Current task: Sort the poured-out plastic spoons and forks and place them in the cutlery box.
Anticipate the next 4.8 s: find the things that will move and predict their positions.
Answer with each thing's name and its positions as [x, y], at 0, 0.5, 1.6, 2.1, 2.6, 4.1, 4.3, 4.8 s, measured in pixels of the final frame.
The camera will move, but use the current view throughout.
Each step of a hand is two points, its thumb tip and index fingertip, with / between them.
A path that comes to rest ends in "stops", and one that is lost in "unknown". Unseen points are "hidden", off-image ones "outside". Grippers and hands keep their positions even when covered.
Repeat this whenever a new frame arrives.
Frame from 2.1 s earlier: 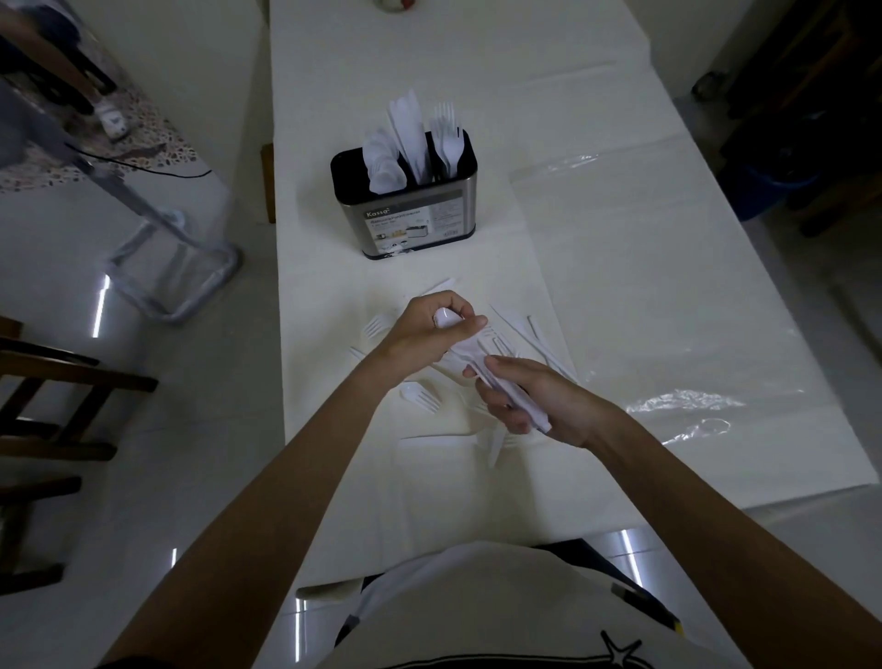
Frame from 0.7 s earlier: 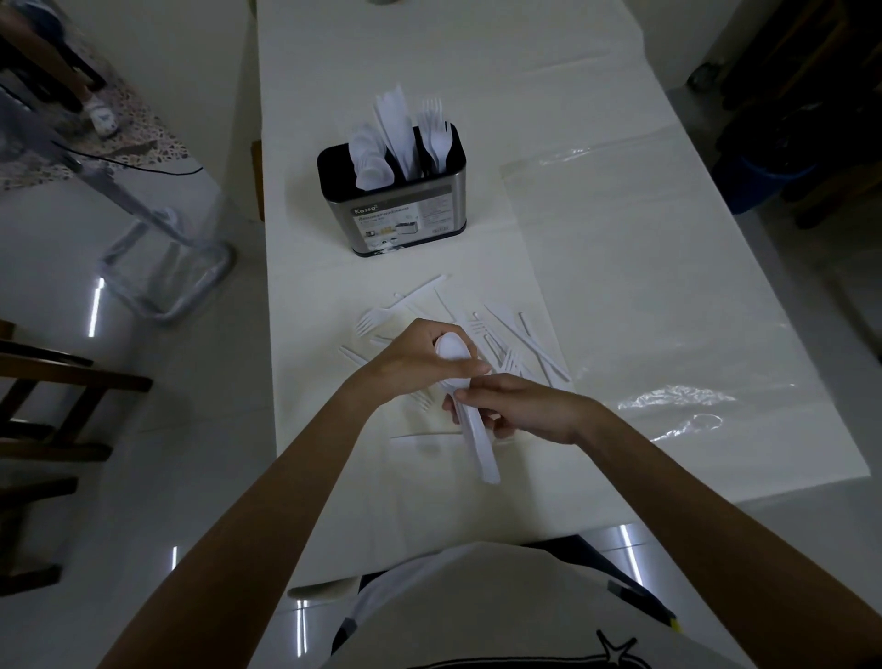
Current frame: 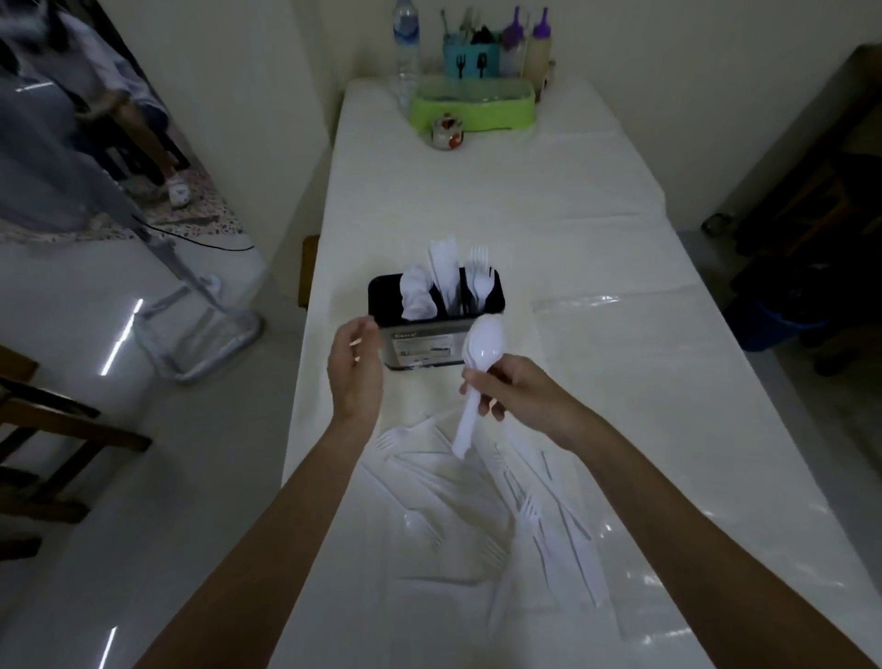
bunch of white plastic spoons: [475, 379] [437, 270] [428, 295] [415, 297] stops
bunch of white plastic knives: [555, 503] [555, 503] [555, 503] [555, 503] [555, 503] [589, 489] [571, 520] [580, 534]
white plastic knife: hidden [432, 468] [432, 468] [432, 468] [432, 468] [471, 453] [458, 455] [430, 512]
left hand: [372, 324]/[376, 317] [376, 304]/[373, 292] [375, 308]/[367, 292] [375, 307]/[371, 291] [377, 306]/[374, 290] [473, 457]/[475, 446] [461, 458]/[461, 458] [438, 492]/[438, 496]
right hand: [467, 372]/[464, 391] [430, 261]/[437, 276] [431, 307]/[444, 275] [445, 317]/[412, 283] [422, 324]/[417, 275] [603, 510]/[594, 508] [591, 539]/[587, 536] [576, 514]/[531, 532]

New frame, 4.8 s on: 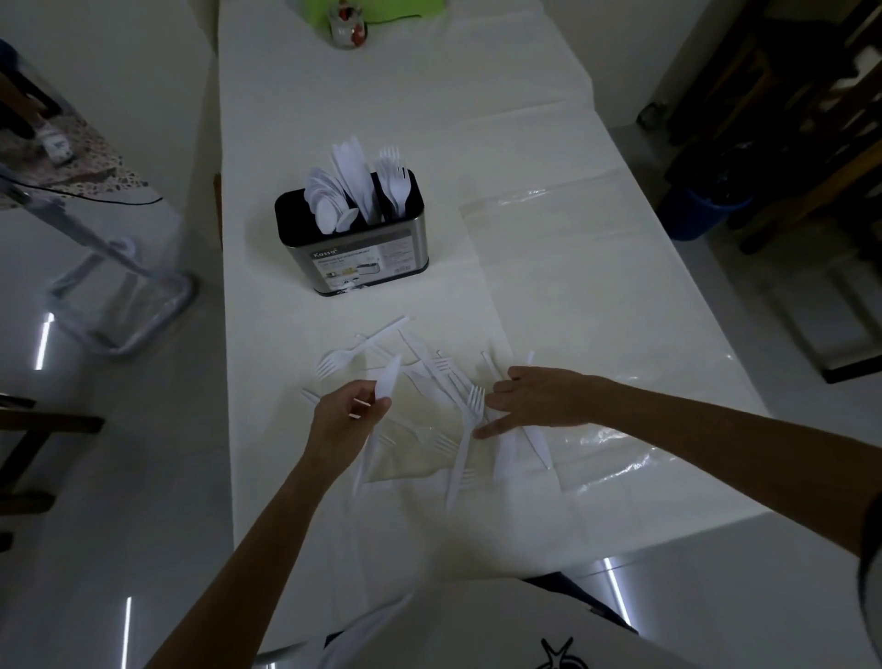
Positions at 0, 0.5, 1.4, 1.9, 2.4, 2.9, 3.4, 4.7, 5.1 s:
bunch of white plastic knives: [521, 414] [508, 402] [437, 376] [456, 400] [474, 432] [518, 433] [534, 418] [536, 422] [517, 388]
white plastic knife: [375, 418] [383, 417] [410, 384] [436, 388] hidden hidden hidden hidden hidden
white plastic knife: [416, 379] [416, 379] [416, 379] [416, 379] [416, 379] [416, 379] [416, 379] [396, 366] [455, 366]
left hand: [384, 401]/[383, 404] [386, 396]/[386, 396] [397, 366]/[399, 364] [433, 385]/[409, 338] [422, 355]/[447, 349] [414, 332]/[408, 352] [414, 347]/[407, 347] [441, 394]/[436, 389] [440, 321]/[433, 301]
right hand: [516, 398]/[476, 422] [526, 399]/[517, 409] [434, 381]/[417, 398] [443, 392]/[446, 428] [441, 433]/[469, 446] [482, 414]/[509, 431] [503, 401]/[519, 415] [507, 403]/[517, 416] [492, 367]/[482, 379]

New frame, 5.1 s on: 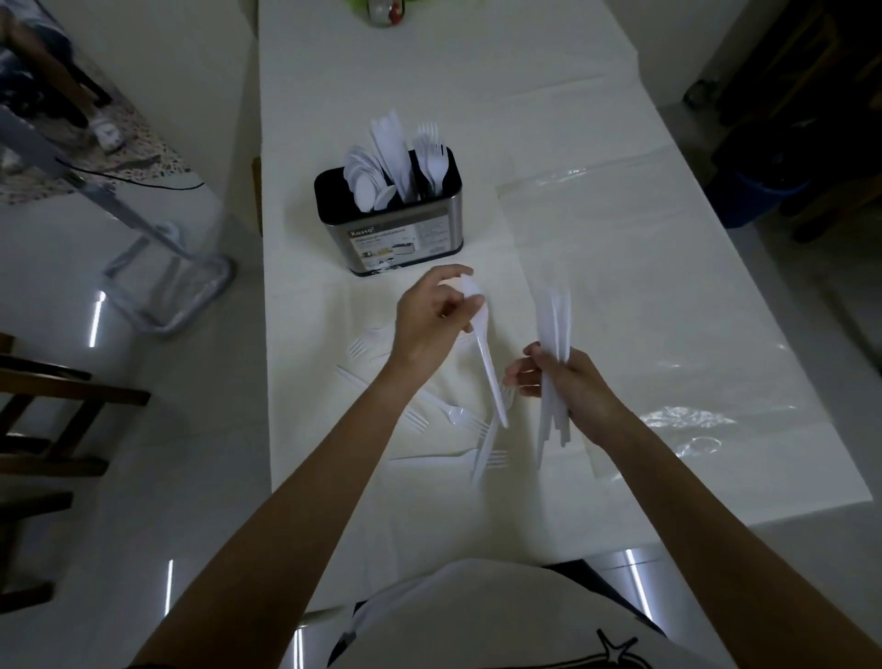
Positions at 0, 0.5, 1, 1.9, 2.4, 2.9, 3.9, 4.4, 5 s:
bunch of white plastic knives: [554, 370] [486, 399] [492, 395] [493, 367] [482, 359] [459, 96] [387, 141] [400, 158] [400, 158]
white plastic knife: [485, 352] [471, 382] hidden hidden hidden hidden hidden hidden hidden
left hand: [477, 300]/[470, 279] [435, 295]/[448, 285] [404, 277]/[474, 306] [373, 296]/[447, 288] [353, 231]/[429, 240] [306, 176]/[310, 166] [316, 198]/[322, 184] [317, 196]/[326, 186] [371, 345]/[362, 337]
right hand: [528, 349]/[517, 360] [448, 374]/[461, 393] [443, 382]/[474, 395] [461, 328]/[479, 352] [442, 322]/[467, 340] [428, 53]/[429, 83] [374, 140]/[366, 111] [366, 122]/[377, 76] [495, 410]/[512, 425]

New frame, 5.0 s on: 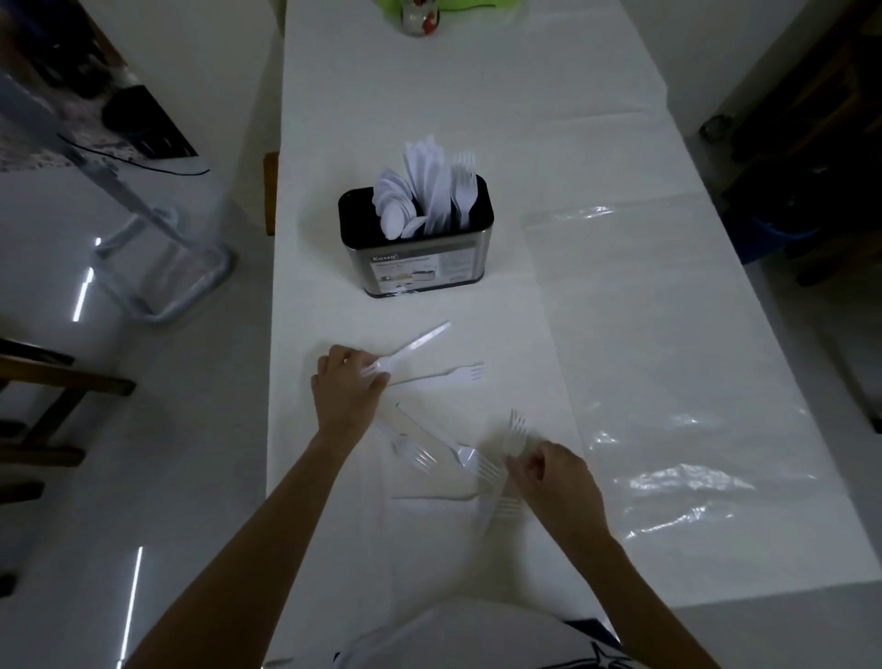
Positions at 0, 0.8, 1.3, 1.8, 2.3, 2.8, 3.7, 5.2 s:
white plastic fork: [400, 355] [453, 418] [463, 438] hidden hidden hidden hidden hidden
white plastic fork: [503, 466] [489, 410] [476, 446] [559, 467] [514, 423] [528, 466] [540, 490] [508, 471]
white plastic fork: [438, 377] hidden hidden [442, 380] [475, 417] hidden hidden hidden
white plastic fork: [448, 443] [448, 443] [448, 443] [448, 443] [451, 443] [454, 444] [527, 469] hidden
white plastic fork: [456, 503] [456, 503] [456, 503] [456, 503] [456, 503] [456, 503] [456, 503] [500, 463]
white plastic fork: [394, 437] [394, 437] [394, 437] [394, 437] [394, 437] [394, 437] [394, 437] [372, 452]
left hand: [382, 373]/[372, 363] [427, 389]/[432, 367] [446, 401]/[440, 355] [462, 387]/[461, 367] [472, 380]/[465, 384] [471, 455]/[467, 429] [528, 444]/[516, 445] [399, 447]/[400, 428]
right hand: [508, 456]/[525, 473] [485, 404]/[467, 406] [471, 427]/[452, 455] [555, 451]/[540, 474] [511, 412]/[489, 432] [530, 446]/[512, 471] [539, 473]/[519, 491] [496, 466]/[483, 475]

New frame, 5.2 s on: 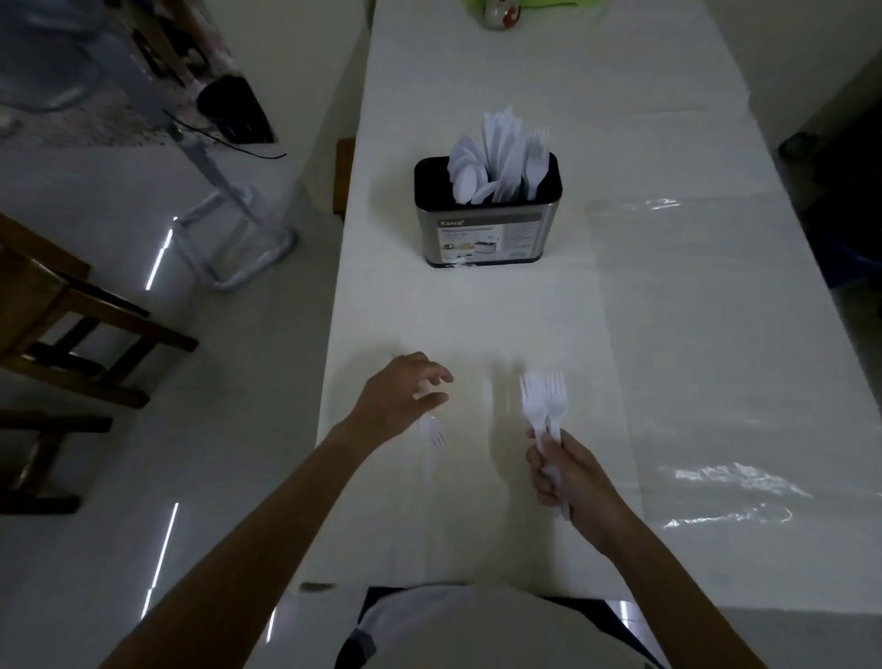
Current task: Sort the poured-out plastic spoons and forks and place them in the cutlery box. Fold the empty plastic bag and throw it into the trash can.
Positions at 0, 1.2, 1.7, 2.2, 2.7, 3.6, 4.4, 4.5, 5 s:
white plastic fork: [551, 439] [536, 424] [533, 424] [531, 424] [535, 359] [547, 163] [542, 166] [544, 164] hidden
white plastic fork: [419, 406] [527, 423] [531, 423] hidden hidden hidden hidden hidden hidden
left hand: [446, 403]/[449, 386] [516, 391]/[509, 386] [518, 387]/[519, 386] [530, 367]/[536, 357] [552, 313]/[549, 307] [418, 184]/[413, 171] [421, 183]/[416, 170] [421, 185]/[419, 173] [524, 296]/[493, 256]
right hand: [540, 431]/[525, 438] [522, 415]/[510, 429] [530, 410]/[503, 419] [512, 416]/[525, 450] [519, 363]/[529, 378] [533, 181]/[549, 191] [544, 179]/[550, 180] [543, 177]/[549, 172] [603, 287]/[659, 232]

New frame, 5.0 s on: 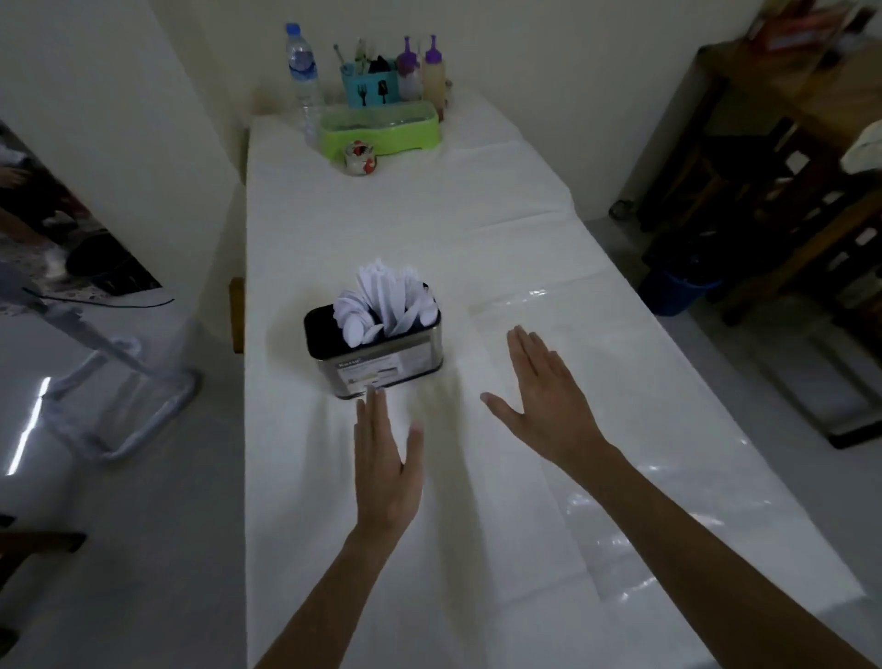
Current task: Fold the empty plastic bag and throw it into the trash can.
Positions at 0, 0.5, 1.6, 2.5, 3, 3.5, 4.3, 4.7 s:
clear plastic bag: [613, 421] [613, 421] [625, 395] [578, 371] [584, 373] [653, 360] [784, 378] [829, 414]
left hand: [427, 425]/[392, 389] [635, 518]/[592, 454] [579, 462]/[567, 469] [525, 399]/[528, 415] [541, 405]/[499, 420] [639, 370]/[632, 390] [788, 357]/[780, 358] [823, 410]/[782, 395]
right hand: [493, 398]/[523, 338] [720, 525]/[714, 468] [748, 378]/[741, 381] [577, 325]/[569, 298] [609, 308]/[604, 308] [745, 335]/[739, 337] [866, 360]/[857, 361] outside/[865, 371]

